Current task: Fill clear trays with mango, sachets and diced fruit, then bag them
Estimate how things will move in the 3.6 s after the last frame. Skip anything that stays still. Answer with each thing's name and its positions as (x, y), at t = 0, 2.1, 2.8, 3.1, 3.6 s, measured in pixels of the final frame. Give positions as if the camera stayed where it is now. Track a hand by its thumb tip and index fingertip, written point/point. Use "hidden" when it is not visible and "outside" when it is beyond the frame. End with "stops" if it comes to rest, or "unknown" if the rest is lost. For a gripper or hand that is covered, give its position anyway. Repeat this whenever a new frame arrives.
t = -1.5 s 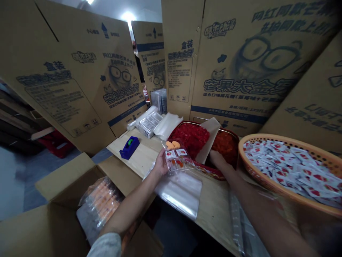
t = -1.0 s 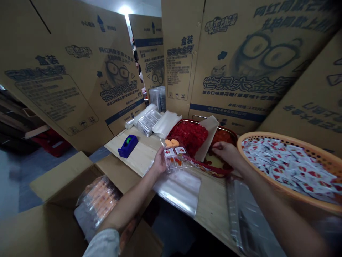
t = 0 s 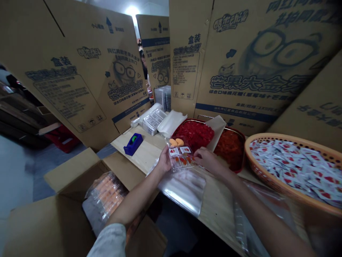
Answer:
clear plastic compartment tray: (180, 153) (183, 157) (186, 160) (197, 172) (202, 188)
clear plastic tray lid: (263, 218) (265, 228) (286, 240) (244, 223) (212, 204)
left hand: (169, 145)/(176, 146) (172, 149)/(179, 149) (175, 150)/(183, 151) (184, 158)/(193, 160) (191, 170)/(198, 169)
right hand: (197, 157)/(194, 159) (256, 184)/(251, 183) (266, 182)/(265, 194) (209, 146)/(209, 155) (188, 148)/(194, 150)

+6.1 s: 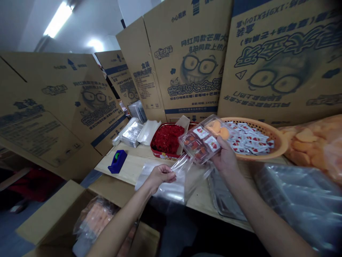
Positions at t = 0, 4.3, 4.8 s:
right hand: (217, 136)/(214, 132) (309, 153)/(305, 150) (290, 166)/(284, 168)

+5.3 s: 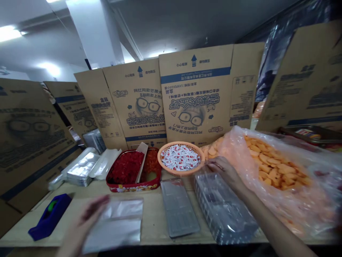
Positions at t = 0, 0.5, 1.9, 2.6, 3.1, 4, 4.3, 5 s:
clear plastic compartment tray: (220, 198) (188, 204) (157, 203) (159, 194) (160, 192) (168, 192) (173, 195) (178, 195)
white sachet with red print: hidden hidden (159, 179) (162, 184) (163, 185) (173, 186) (179, 188) (184, 187)
white sachet with red print: hidden hidden hidden hidden hidden (160, 188) (165, 191) (170, 190)
left hand: (110, 207)/(109, 199) (187, 199)/(184, 185) (156, 195)/(158, 180) (154, 189)/(157, 178) (150, 185)/(154, 177) (155, 176)/(164, 178) (161, 178)/(167, 178) (168, 178)/(171, 177)
right hand: (211, 164)/(208, 164) (197, 158)/(195, 158) (162, 179)/(158, 179) (159, 183)/(157, 182) unknown

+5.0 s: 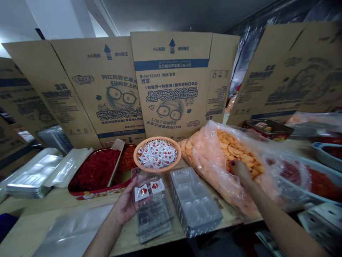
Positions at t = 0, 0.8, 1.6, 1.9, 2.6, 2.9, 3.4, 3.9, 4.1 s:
clear plastic compartment tray: (150, 195) (152, 199) (142, 201) (143, 203) (114, 207) (88, 215) (90, 207) (90, 203) (90, 203)
white sachet with red print: (157, 186) (159, 188) (148, 193) (148, 194) (121, 198) (96, 204) (96, 198) (95, 194) (95, 195)
white sachet with red print: (142, 192) (145, 194) (134, 200) (134, 202) (106, 208) (78, 218) (80, 211) (81, 206) (81, 206)
orange mango slices: hidden (159, 174) (128, 183) (134, 182) (108, 189) (82, 198) (83, 193) stops
pinch of red diced fruit: hidden hidden hidden hidden hidden hidden (105, 170) (84, 206) (97, 212)
left hand: (139, 179)/(145, 177) (138, 181)/(148, 179) (124, 185)/(139, 185) (122, 186)/(137, 185) (94, 195)/(112, 194) (67, 207)/(86, 202) (68, 202)/(87, 197) (69, 198)/(87, 193) (69, 199)/(87, 194)

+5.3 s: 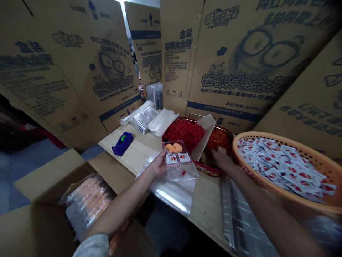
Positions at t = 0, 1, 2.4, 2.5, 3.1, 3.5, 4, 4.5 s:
pinch of orange diced fruit: (215, 149) (182, 170) (190, 167) (190, 167) (190, 167) (190, 167) (189, 167) (188, 169)
right hand: (211, 159)/(209, 154) (185, 164)/(186, 164) (199, 158)/(198, 155) (188, 165)/(186, 163) (176, 168)/(171, 168) (179, 170)/(172, 171) (192, 155)/(187, 154) (232, 170)/(227, 167)

